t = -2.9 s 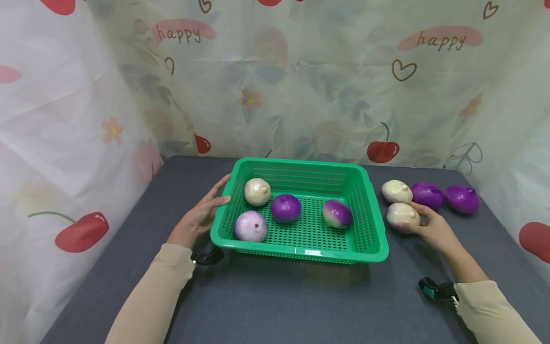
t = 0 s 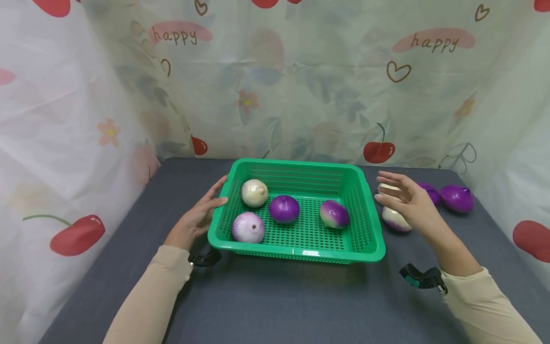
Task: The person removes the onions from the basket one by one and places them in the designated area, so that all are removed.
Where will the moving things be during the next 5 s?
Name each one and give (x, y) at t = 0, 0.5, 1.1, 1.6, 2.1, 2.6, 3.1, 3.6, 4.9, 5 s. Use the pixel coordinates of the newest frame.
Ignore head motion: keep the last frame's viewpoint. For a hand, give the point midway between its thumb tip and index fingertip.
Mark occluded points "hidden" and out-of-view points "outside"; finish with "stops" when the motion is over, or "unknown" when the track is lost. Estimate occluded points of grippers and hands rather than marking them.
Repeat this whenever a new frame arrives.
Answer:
half purple, half cream onion: (334, 214) (334, 214) (334, 214) (328, 214) (319, 220) (316, 239) (315, 238) (324, 203) (413, 192) (418, 193)
right hand: (374, 184) (339, 194) (323, 193) (319, 202) (313, 218) (311, 236) (309, 233) (323, 198) (410, 189) (415, 191)

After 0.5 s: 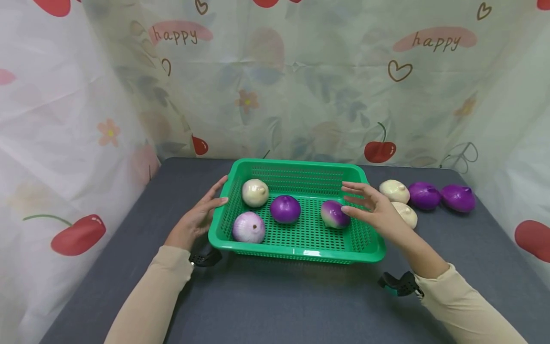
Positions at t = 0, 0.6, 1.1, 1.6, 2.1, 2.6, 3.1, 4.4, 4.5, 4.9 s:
half purple, half cream onion: (335, 214) (335, 214) (329, 214) (319, 220) (317, 239) (316, 238) (325, 203) (414, 192) (419, 193) (434, 195)
right hand: (340, 194) (324, 193) (319, 202) (314, 218) (312, 236) (310, 233) (323, 198) (412, 189) (416, 191) (432, 194)

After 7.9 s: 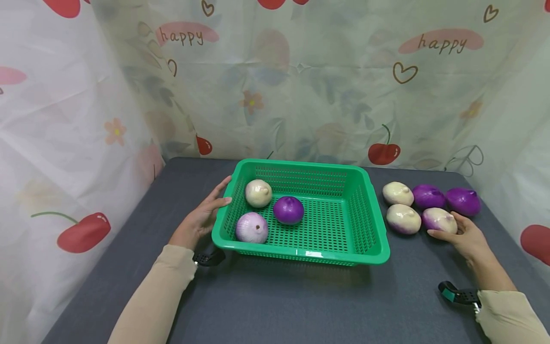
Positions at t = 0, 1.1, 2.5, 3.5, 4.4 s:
right hand: (436, 218) (436, 176) (297, 168) (289, 207) (290, 203)

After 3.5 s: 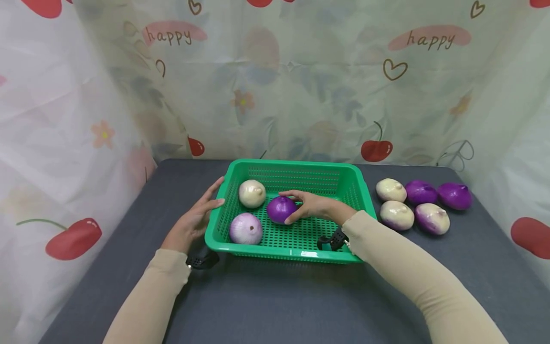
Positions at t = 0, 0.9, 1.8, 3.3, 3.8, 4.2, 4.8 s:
deep purple onion: (282, 209) (283, 206) (317, 166) (473, 209) (470, 222) (465, 222) (464, 222)
right hand: (283, 206) (283, 203) (324, 165) (474, 207) (470, 215) (466, 215) (466, 218)

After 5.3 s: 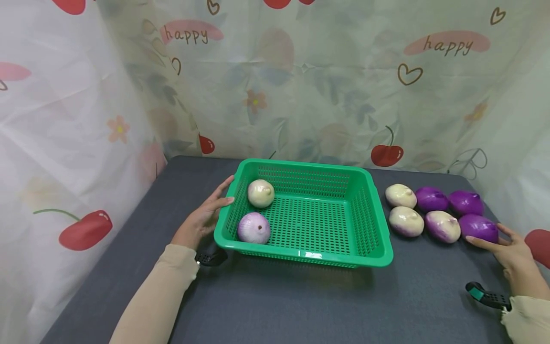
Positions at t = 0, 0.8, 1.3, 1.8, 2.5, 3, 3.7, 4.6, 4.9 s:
right hand: (479, 228) (484, 207) (401, 163) (300, 190) (260, 213) (254, 217) (257, 226) stops

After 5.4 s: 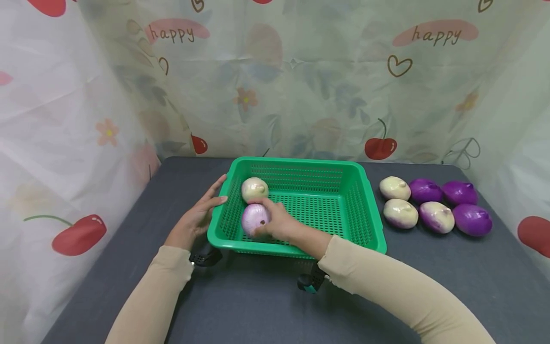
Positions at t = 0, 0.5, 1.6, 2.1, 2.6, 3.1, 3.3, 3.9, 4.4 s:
purple onion with pale lilac base: (256, 220) (260, 202) (304, 204) (365, 197) (414, 208) (417, 227) (413, 237) (407, 245) (407, 245)
right hand: (251, 216) (254, 201) (303, 200) (366, 188) (416, 201) (415, 223) (408, 230) (406, 240) (408, 243)

